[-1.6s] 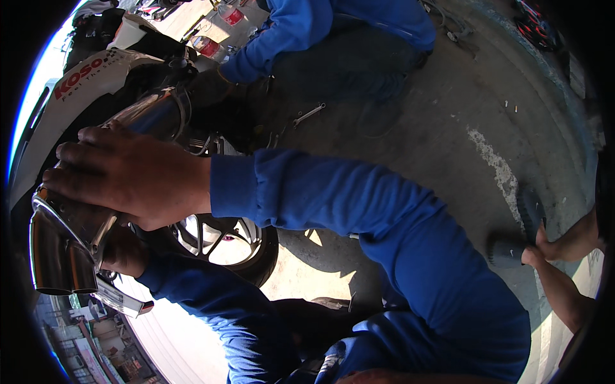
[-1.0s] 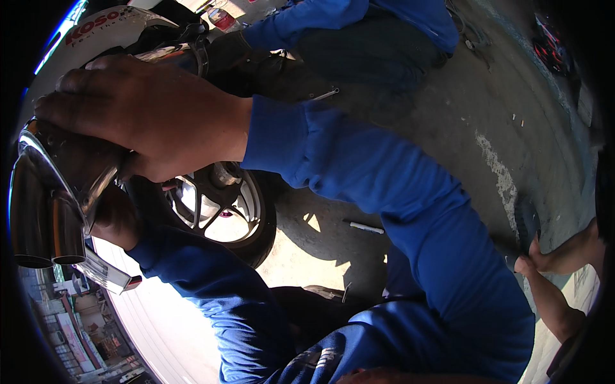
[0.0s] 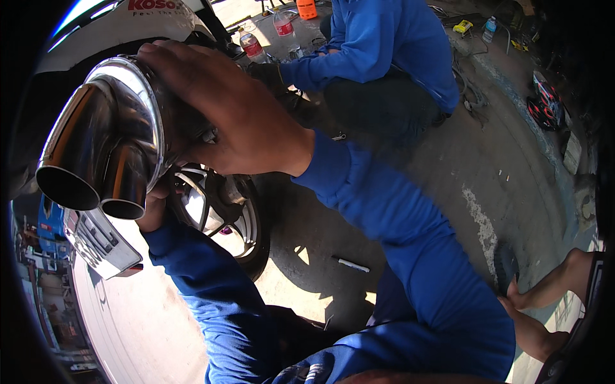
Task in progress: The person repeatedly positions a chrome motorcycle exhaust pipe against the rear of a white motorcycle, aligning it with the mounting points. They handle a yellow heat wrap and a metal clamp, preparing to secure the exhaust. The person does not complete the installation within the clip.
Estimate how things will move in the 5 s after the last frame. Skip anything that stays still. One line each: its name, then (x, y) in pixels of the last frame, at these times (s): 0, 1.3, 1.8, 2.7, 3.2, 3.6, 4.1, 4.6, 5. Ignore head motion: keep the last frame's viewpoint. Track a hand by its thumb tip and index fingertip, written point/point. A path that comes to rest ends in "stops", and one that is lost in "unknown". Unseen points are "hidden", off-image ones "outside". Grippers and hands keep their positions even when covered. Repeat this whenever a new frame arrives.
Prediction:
chrome twin-tip exhaust muffler: (135, 110) (179, 90) (176, 94) (183, 92) (182, 93) (177, 93) (179, 91) (182, 85) (182, 80)
left hand: (147, 165)/(119, 130) (206, 153)/(141, 102) (209, 165)/(123, 95) (206, 152)/(144, 104) (199, 164)/(145, 108) (211, 163)/(122, 87) (210, 159)/(121, 86) (210, 160)/(115, 83) (210, 157)/(110, 80)
right hand: (180, 153)/(145, 57) (206, 145)/(200, 26) (206, 145)/(208, 21) (204, 145)/(194, 31) (199, 146)/(205, 27) (209, 141)/(197, 40) (211, 139)/(196, 46) (213, 122)/(206, 33) (213, 119)/(212, 26)

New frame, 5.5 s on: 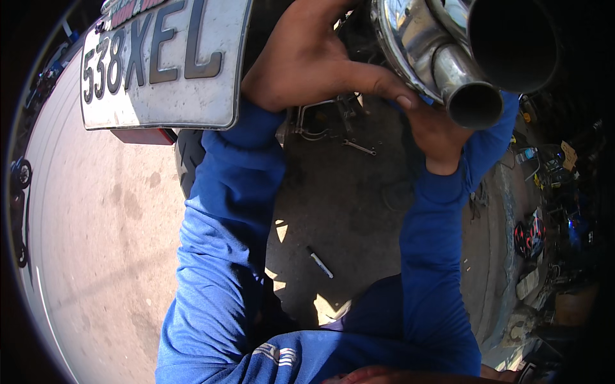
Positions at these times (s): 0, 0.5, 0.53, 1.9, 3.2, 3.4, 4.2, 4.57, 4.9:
chrome twin-tip exhaust muffler: (442, 43) (450, 39) (450, 40) (450, 50) (452, 54) (449, 54) (447, 53) (433, 56) (419, 40)
left hand: (399, 104)/outside (403, 106)/outside (402, 104)/outside (402, 106)/outside (399, 102)/outside (399, 103)/outside (397, 102)/outside (390, 107)/outside (378, 101)/outside
right hand: (397, 76)/(482, 45) (401, 69)/(481, 43) (399, 72)/(475, 43) (400, 78)/(490, 52) (409, 76)/(477, 47) (409, 76)/(476, 47) (420, 77)/(471, 44) (426, 81)/(451, 40) (380, 90)/(469, 36)

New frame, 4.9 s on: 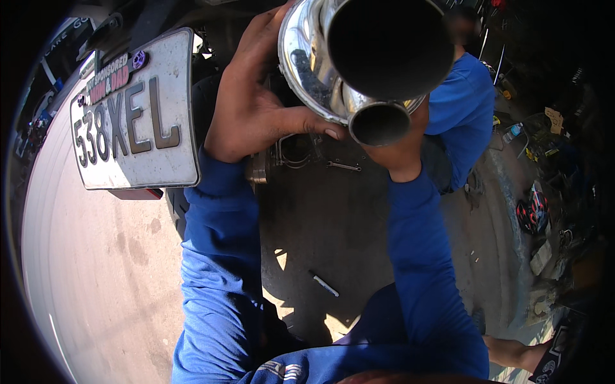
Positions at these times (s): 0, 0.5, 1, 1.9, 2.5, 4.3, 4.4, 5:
chrome twin-tip exhaust muffler: (354, 60) (351, 61) (352, 61) (352, 59) (352, 58) (304, 60) (297, 54) (270, 25)
left hand: (325, 129)/(296, 29) (342, 144)/(304, 11) (340, 144)/(302, 8) unknown

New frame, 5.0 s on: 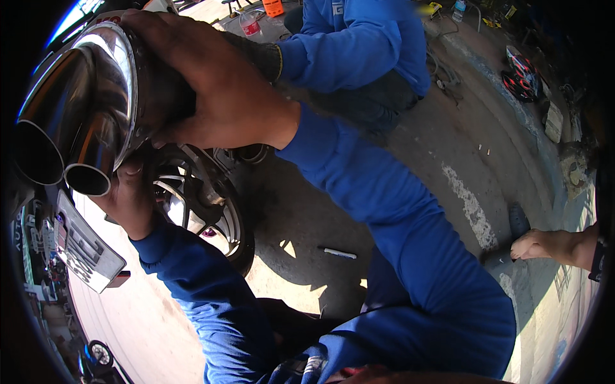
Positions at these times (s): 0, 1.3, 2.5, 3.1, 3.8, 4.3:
chrome twin-tip exhaust muffler: (125, 96) (323, 133) (345, 130) stops
left hand: (139, 145)/(116, 122) (189, 117)/(174, 95) (256, 131)/(230, 125) (263, 146)/(227, 125) (263, 143)/(227, 128) (260, 133)/(246, 135)
right hand: (159, 141)/(132, 22) (384, 165)/(365, 137) (337, 222)/(330, 213) (333, 227)/(331, 215) (334, 220)/(334, 210) (337, 217)/(331, 209)

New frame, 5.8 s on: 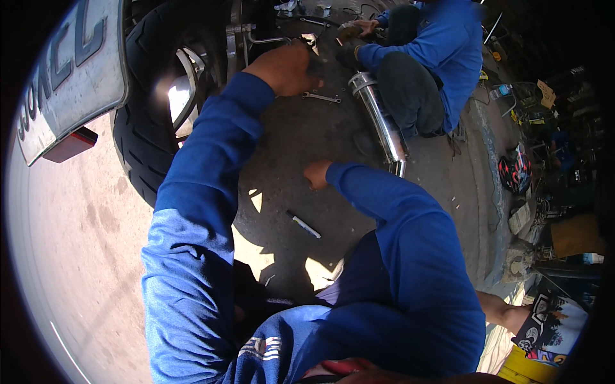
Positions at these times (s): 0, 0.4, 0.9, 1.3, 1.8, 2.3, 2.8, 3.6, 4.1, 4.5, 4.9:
left hand: (321, 85)/(294, 69) (321, 84)/(297, 52) (320, 84)/(295, 51) (321, 85)/(295, 52) (322, 83)/(293, 61) (320, 84)/(296, 56) stops

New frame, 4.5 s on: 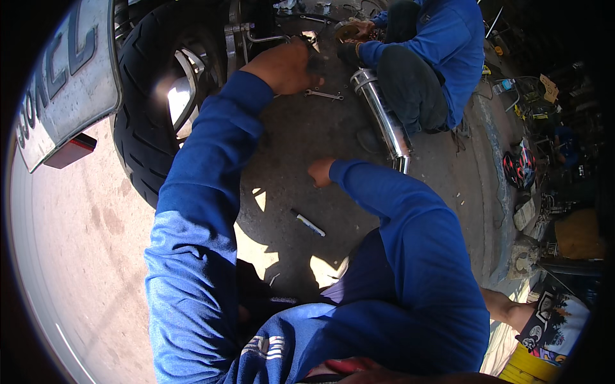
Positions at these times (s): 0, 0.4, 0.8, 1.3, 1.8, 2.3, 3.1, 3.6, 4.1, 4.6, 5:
metal band clamp with yellow lining: hidden hidden hidden (282, 85) (257, 88) (291, 126) (305, 139) (304, 137) (330, 136) (322, 139) (320, 133)
left hand: (322, 84)/(295, 52) (321, 83)/(294, 52) (320, 82)/(296, 51) (313, 195)/(319, 182) (274, 112)/(273, 104) (284, 129)/(283, 119) (310, 112)/(290, 101) (305, 154)/(284, 91) (334, 180)/(325, 115) (293, 175)/(293, 123) (286, 179)/(295, 126)
right hand: (315, 186)/(319, 178) (316, 186)/(318, 178) (316, 187)/(317, 179) (320, 180)/(316, 173) (324, 186)/(317, 167) (329, 190)/(317, 167) (340, 111)/(319, 102) (335, 139)/(335, 103) (382, 177)/(380, 106) (348, 200)/(382, 129) (341, 192)/(380, 148)

